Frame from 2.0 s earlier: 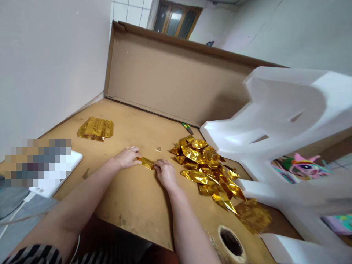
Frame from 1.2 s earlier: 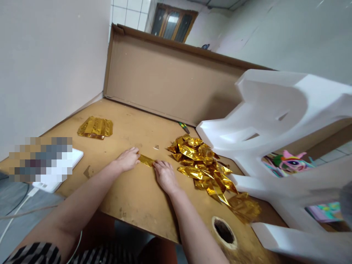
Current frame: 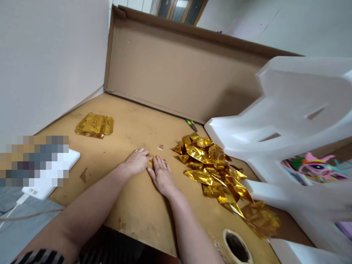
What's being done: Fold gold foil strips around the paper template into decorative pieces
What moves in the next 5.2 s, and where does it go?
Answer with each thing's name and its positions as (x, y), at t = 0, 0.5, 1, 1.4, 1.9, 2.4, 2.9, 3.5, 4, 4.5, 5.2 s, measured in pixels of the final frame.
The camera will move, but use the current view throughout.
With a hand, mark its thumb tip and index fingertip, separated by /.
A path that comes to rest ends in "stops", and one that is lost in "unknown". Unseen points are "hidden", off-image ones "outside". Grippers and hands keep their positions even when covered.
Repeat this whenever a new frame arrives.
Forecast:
left hand: (148, 160)/(151, 161) (147, 162)/(149, 162) (149, 167)/(159, 161) (147, 164)/(155, 160) (143, 162)/(145, 160) (146, 163)/(152, 162) (144, 162)/(148, 160) (141, 159)/(143, 159) (147, 162)/(152, 163) (146, 162)/(153, 162) (149, 166)/(155, 161)

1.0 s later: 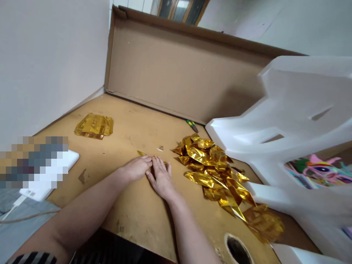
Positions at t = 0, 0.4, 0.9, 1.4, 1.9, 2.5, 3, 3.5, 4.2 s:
left hand: (149, 169)/(159, 163) (147, 165)/(155, 162) (143, 163)/(145, 161) (145, 164)/(151, 163) (143, 163)/(148, 162) (140, 160)/(142, 161) (147, 163)/(152, 164) (145, 163)/(153, 163) (149, 167)/(154, 163)

